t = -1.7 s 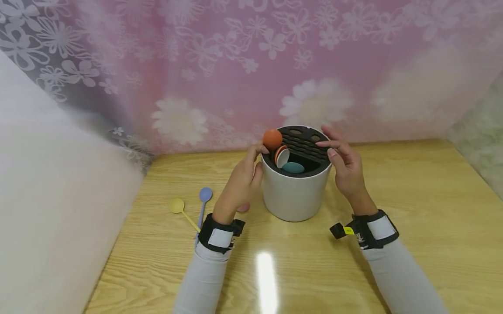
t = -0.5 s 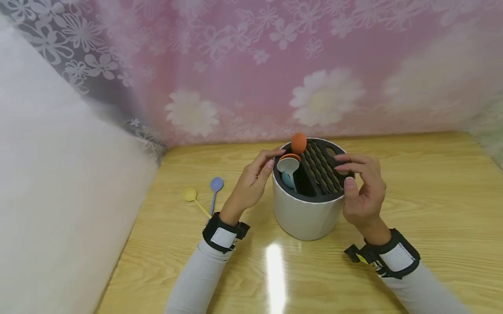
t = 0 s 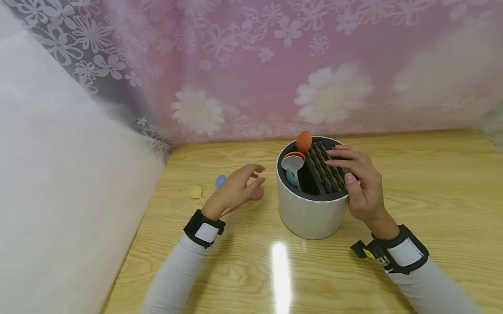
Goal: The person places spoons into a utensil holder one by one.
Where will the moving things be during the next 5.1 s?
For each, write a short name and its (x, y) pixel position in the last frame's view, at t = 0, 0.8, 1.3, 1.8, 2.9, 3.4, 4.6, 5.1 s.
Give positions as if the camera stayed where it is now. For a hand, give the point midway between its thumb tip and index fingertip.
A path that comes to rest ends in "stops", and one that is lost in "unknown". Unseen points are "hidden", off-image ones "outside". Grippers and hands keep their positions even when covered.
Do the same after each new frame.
pink plastic spoon: (244, 201) (253, 196) (245, 165) (246, 153) (294, 129) (292, 147) (302, 153) (302, 153)
blue plastic spoon: (221, 183) (221, 183) (221, 183) (221, 183) (221, 183) (221, 183) (221, 183) (233, 198)
left hand: (269, 174) (254, 196) (250, 168) (250, 155) (295, 129) (292, 154) (227, 172) (226, 198)
right hand: (342, 167) (345, 167) (338, 178) (333, 177) (325, 185) stops

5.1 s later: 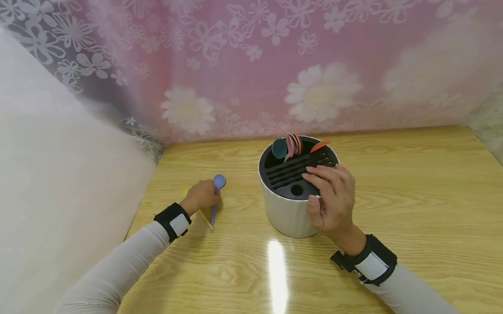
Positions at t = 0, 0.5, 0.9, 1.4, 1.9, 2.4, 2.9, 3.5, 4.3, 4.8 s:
blue plastic spoon: (215, 201) (226, 198) (233, 184) (235, 161) (248, 147) (279, 120) (282, 122) (278, 149) (287, 153) (287, 153)
left hand: (217, 198) (230, 194) (239, 179) (243, 157) (256, 145) (283, 119) (283, 124) (280, 156) (255, 150) (197, 190)

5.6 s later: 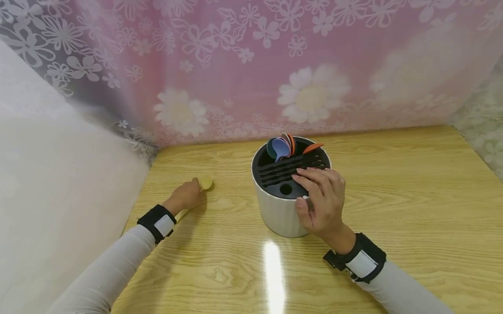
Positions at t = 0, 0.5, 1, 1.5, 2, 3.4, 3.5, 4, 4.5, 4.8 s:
yellow plastic spoon: (192, 200) (209, 179) (222, 145) (251, 131) (267, 116) (268, 146) (269, 146) (282, 154) (278, 157) (276, 160)
left hand: (204, 193) (219, 177) (231, 146) (255, 135) (270, 119) (271, 156) (271, 156) (269, 150) (259, 141) (265, 141)
right hand: (301, 186) (301, 186) (301, 186) (301, 186) (301, 186) (295, 188) (294, 189) (296, 188) (303, 185) (312, 179)

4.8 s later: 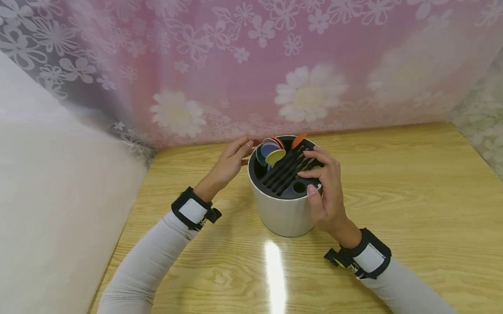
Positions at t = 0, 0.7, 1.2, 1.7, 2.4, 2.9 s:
white utensil holder with black slotted top: (287, 186) (285, 182) (281, 165) (278, 145) (281, 142) hidden
blue plastic spoon: (269, 152) (265, 165) (265, 143) (264, 122) (269, 118) hidden
yellow plastic spoon: (273, 160) (278, 167) (277, 146) (275, 123) (281, 118) hidden
right hand: (309, 179) (306, 169) (302, 156) (301, 144) (305, 143) unknown

